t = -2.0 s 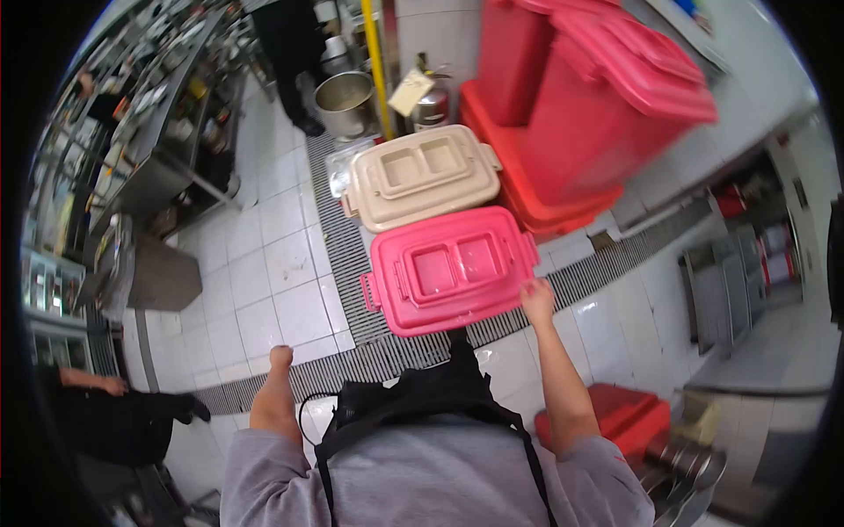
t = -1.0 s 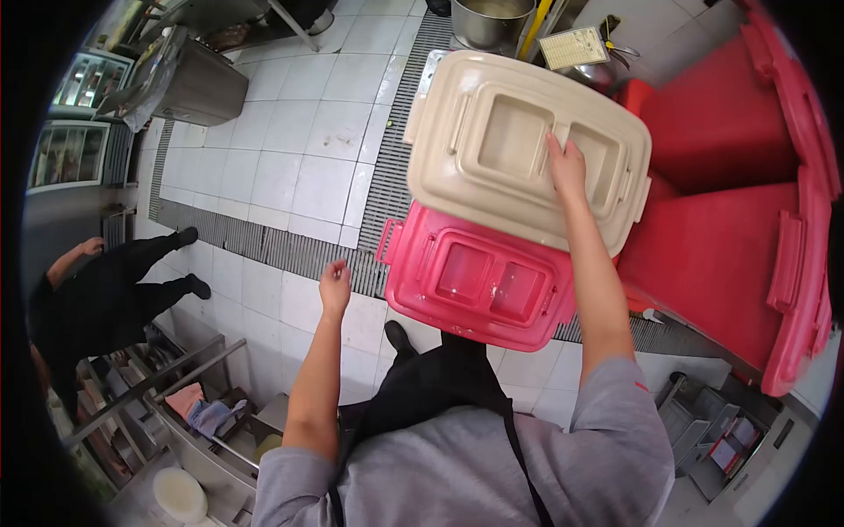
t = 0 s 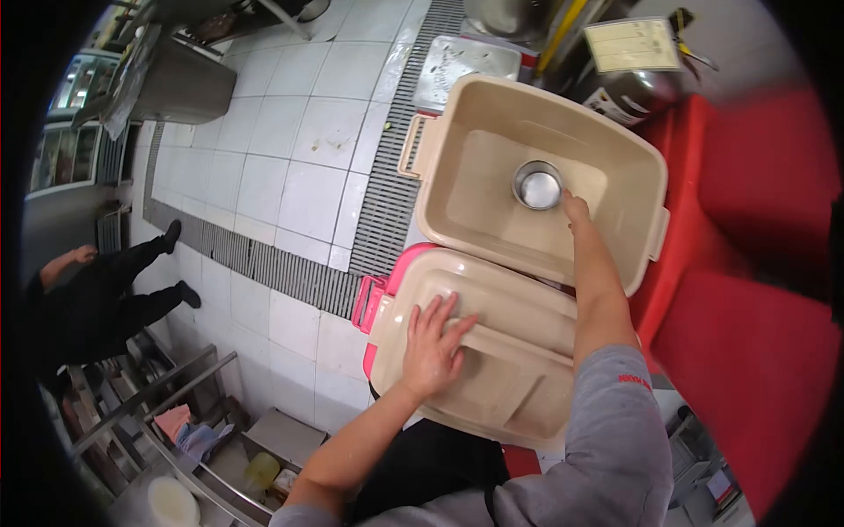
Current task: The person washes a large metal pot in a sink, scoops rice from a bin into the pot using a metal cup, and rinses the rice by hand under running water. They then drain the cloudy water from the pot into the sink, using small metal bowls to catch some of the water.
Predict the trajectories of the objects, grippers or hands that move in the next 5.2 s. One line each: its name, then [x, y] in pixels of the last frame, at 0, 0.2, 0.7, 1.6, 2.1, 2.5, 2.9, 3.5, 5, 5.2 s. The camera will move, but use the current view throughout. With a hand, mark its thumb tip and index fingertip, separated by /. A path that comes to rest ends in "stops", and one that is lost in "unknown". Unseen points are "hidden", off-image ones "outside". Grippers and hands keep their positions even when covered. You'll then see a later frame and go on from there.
beige plastic bin lid: [488, 349] [478, 339] [483, 338] [513, 377] [493, 401] [501, 410] [482, 465] [500, 409] [480, 339] [492, 347]
metal scoop cup: [538, 186] [523, 178] [547, 181] [569, 170] outside outside outside outside [494, 194] [489, 190]
left hand: [456, 351]/[474, 317] [456, 353]/[475, 316] [456, 354]/[474, 318] [462, 351]/[476, 322] [461, 347]/[476, 312] [478, 343]/[503, 310] [473, 426]/[492, 397] [436, 355]/[454, 322] [449, 362]/[478, 335] [450, 361]/[480, 333]
right hand: [558, 190]/[569, 199] [536, 177]/[552, 185] [543, 199]/[558, 169] [576, 194]/[568, 171] outside/[630, 494] outside outside outside [496, 197]/[503, 174] [508, 194]/[505, 172]

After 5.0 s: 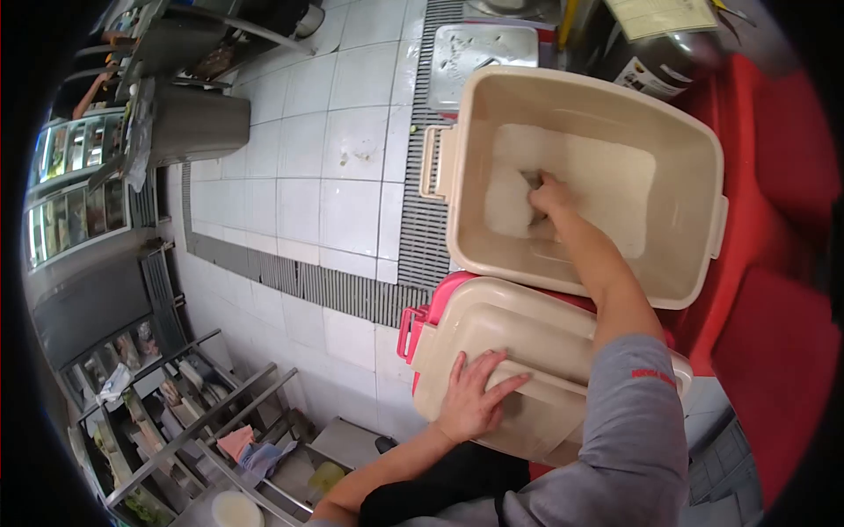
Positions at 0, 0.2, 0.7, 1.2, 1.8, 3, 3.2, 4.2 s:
beige plastic bin lid: [527, 372] [539, 386] [550, 427] [554, 420] [557, 380] [545, 422] [554, 407] [553, 393]
metal scoop cup: [535, 195] [527, 196] [670, 225] outside outside [685, 269] [644, 203] [568, 193]
left hand: [493, 402]/[522, 377] [494, 402]/[523, 377] [493, 409]/[522, 388] [492, 393]/[529, 377] [499, 373]/[488, 349] [500, 386]/[523, 357] [502, 385]/[519, 353] [499, 384]/[512, 350]
right hand: [537, 197]/[542, 170] [549, 198]/[544, 170] [675, 290]/[683, 221] outside outside [703, 309]/[724, 269] [660, 212]/[682, 183] [597, 206]/[587, 172]

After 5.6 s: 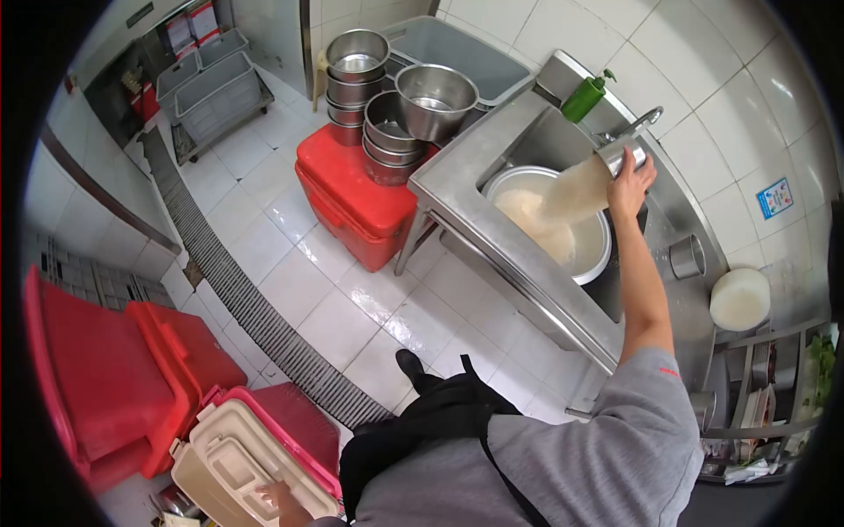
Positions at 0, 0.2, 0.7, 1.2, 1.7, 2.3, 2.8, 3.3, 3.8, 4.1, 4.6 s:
beige plastic bin lid: [253, 468] [260, 467] [250, 484] [250, 494] [251, 507] [252, 508] [253, 495] [259, 479] stops
metal scoop cup: [620, 157] [644, 136] [309, 270] [195, 498] [216, 473] [250, 506] [179, 501] [266, 331] [635, 168] [661, 134] [269, 299]
left hand: [285, 481]/[257, 484] [281, 484]/[273, 489] [280, 495]/[273, 502] [268, 515]/[262, 514] [264, 516]/[259, 515] [269, 519]/[264, 517] [272, 518]/[266, 517] [266, 504]/[270, 514] [278, 497]/[261, 500] [279, 495]/[265, 499] [290, 499]/[282, 506]
right hand: [624, 171]/[627, 146] [648, 156]/[646, 132] [332, 280]/[323, 259] [186, 492]/[177, 484] [227, 476]/[208, 472] [238, 502]/[241, 504] [176, 493]/[177, 493] [292, 353]/[281, 320] [639, 179]/[645, 155] [661, 147]/[670, 129] [286, 299]/[284, 287]

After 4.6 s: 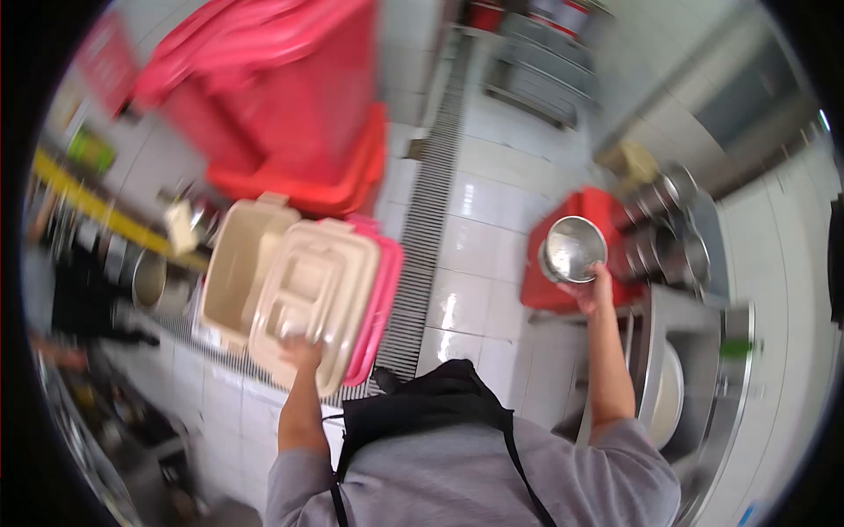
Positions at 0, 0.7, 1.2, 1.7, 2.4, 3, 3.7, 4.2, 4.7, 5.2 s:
beige plastic bin lid: [314, 303] [271, 294] [263, 317] [260, 309] [301, 310] [330, 308] [342, 313] [297, 305] [265, 298] [261, 324]
metal scoop cup: [574, 250] [271, 250] [284, 289] [266, 290] [316, 214] [697, 397] [735, 393] [399, 210] [269, 251] [283, 294]
left hand: [322, 342]/[302, 336] [280, 338]/[272, 325] [283, 340]/[278, 330] [282, 342]/[276, 334] [285, 341]/[282, 337] [329, 341]/[307, 310] [331, 340]/[310, 313] [314, 324]/[308, 326] [291, 299]/[280, 310] [289, 299]/[276, 311]
right hand: [592, 265]/[584, 256] [258, 249]/[250, 234] [274, 293]/[263, 279] [250, 276]/[247, 281] [322, 220]/[311, 206] [698, 412]/[703, 404] [736, 404]/[741, 412] [407, 215]/[394, 206] [258, 255]/[248, 239] [276, 298]/[264, 284]

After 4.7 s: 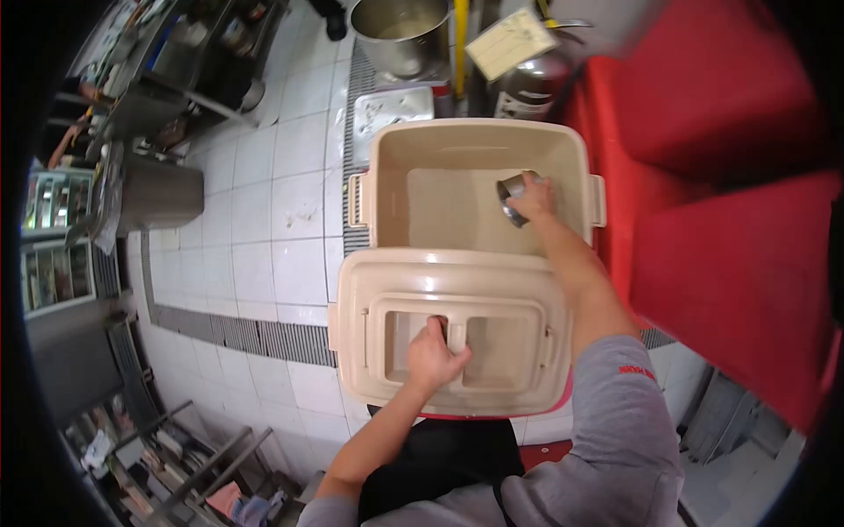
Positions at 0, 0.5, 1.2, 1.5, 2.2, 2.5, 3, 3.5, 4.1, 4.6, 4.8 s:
beige plastic bin lid: [455, 333] [409, 303] [445, 343] [434, 334] [516, 212] [504, 215] [557, 384] hidden hidden hidden hidden
metal scoop cup: [518, 198] [462, 211] [493, 180] [629, 236] [557, 520] [530, 521] outside outside outside stops
left hand: [466, 345]/[442, 325] [465, 342]/[438, 311] [465, 343]/[445, 342] [451, 315]/[437, 314] [504, 171]/[482, 173] [492, 185]/[484, 158] [558, 415]/[567, 391] outside outside outside outside
right hand: [512, 202]/[530, 172] [455, 218]/[468, 191] [517, 192]/[504, 173] [661, 293]/[648, 251] outside/[572, 524] outside outside outside outside outside outside

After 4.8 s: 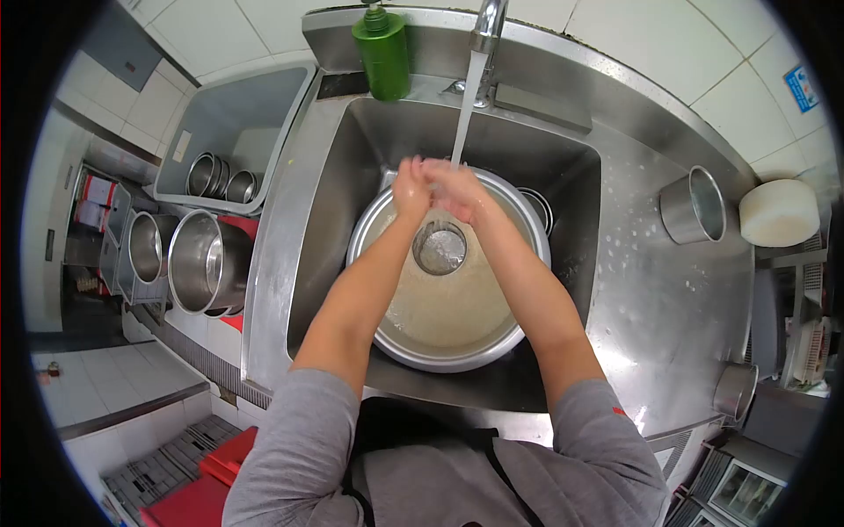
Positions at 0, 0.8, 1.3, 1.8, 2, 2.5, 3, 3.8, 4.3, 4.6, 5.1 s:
metal scoop cup: [439, 248] [460, 190] [466, 180] [444, 197] [443, 198] [451, 213] [461, 198] [461, 215] [443, 162] [456, 164] [463, 288]
left hand: [429, 169]/[423, 167] [429, 202]/[419, 203] [433, 193]/[427, 197] [421, 198]/[410, 199] [411, 204]/[404, 207] [457, 223]/[447, 194] [457, 190]/[459, 177] [422, 197]/[438, 193] [479, 173]/[474, 176] [476, 200]/[476, 197] [437, 239]/[439, 242]
right hand: [431, 168]/[425, 170] [426, 204]/[426, 202] [434, 203]/[436, 202] [447, 218]/[444, 214] [461, 206]/[467, 183] [468, 206]/[459, 185] [476, 172]/[466, 156] [433, 193]/[445, 167] [488, 162]/[476, 149] [475, 152]/[486, 142] [495, 261]/[489, 259]

